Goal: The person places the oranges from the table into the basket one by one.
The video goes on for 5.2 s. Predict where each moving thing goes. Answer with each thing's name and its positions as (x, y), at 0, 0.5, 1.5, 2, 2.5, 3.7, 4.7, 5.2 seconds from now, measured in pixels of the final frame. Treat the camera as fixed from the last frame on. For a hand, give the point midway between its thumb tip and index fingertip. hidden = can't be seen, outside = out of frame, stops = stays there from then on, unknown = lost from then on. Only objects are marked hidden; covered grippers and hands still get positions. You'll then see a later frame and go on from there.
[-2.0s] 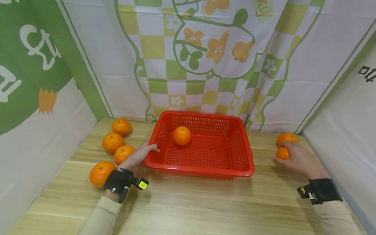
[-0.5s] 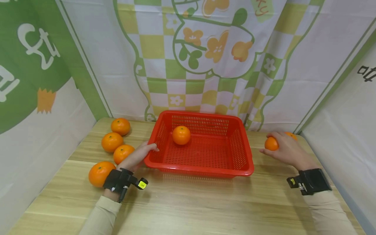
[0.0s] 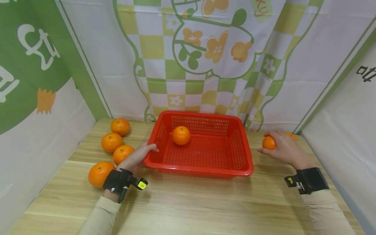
orange: (271, 143) (270, 140) (266, 137) (261, 135) (256, 135) (245, 133) (237, 132) (232, 132)
right hand: (255, 143) (252, 140) (249, 138) (245, 137) (240, 136) (230, 135) (221, 134) (217, 135)

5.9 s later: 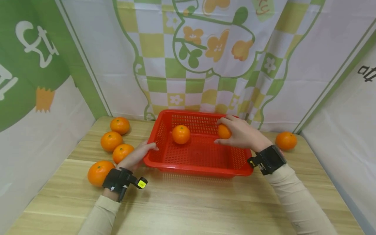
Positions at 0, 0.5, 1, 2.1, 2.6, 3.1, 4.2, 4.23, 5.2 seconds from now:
orange: (226, 131) (219, 132) (213, 135) (197, 148) (187, 151) (182, 155) (173, 157) stops
right hand: (211, 134) (205, 136) (200, 139) (185, 150) (176, 156) (173, 158) (163, 158) (163, 158) (161, 157)

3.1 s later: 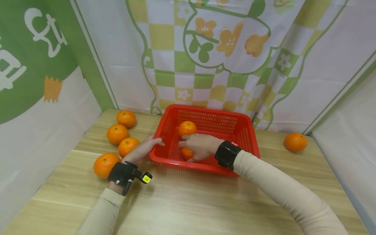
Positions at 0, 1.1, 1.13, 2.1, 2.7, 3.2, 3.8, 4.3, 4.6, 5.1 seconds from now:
orange: (188, 152) (179, 153) (179, 153) (178, 153) (181, 150) stops
right hand: (178, 154) (169, 154) (169, 154) (166, 153) (167, 150) (170, 146) (186, 133) (199, 128) (207, 125) (225, 119)

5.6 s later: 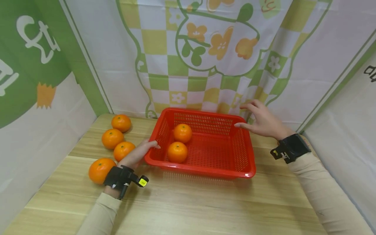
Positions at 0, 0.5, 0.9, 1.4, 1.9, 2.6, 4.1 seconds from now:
right hand: (232, 119) (246, 118) (254, 117) (263, 119) (270, 122) (274, 127) (272, 135)

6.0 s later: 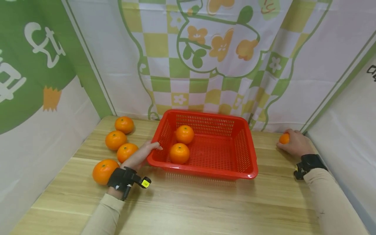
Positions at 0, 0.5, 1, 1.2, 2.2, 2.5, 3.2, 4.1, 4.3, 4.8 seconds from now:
orange: (286, 139) (282, 137) (277, 134) (276, 132) (269, 128) (266, 126) (261, 122) (252, 119) (250, 120) (245, 118)
right hand: (274, 138) (270, 136) (265, 133) (264, 133) (256, 128) (253, 127) (248, 123) (239, 120) (237, 120) (232, 119)

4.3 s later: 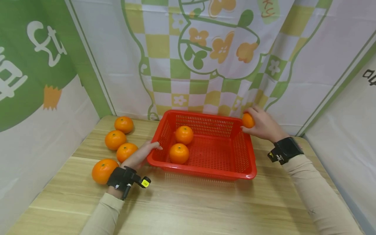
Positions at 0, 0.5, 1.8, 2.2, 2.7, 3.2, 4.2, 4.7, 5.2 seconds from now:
orange: (249, 121) (244, 119) (228, 117) (220, 116) (212, 120) (205, 126) (202, 136) stops
right hand: (236, 121) (231, 120) (216, 118) (208, 117) (200, 121) (194, 128) (192, 138) (190, 140) (189, 140)

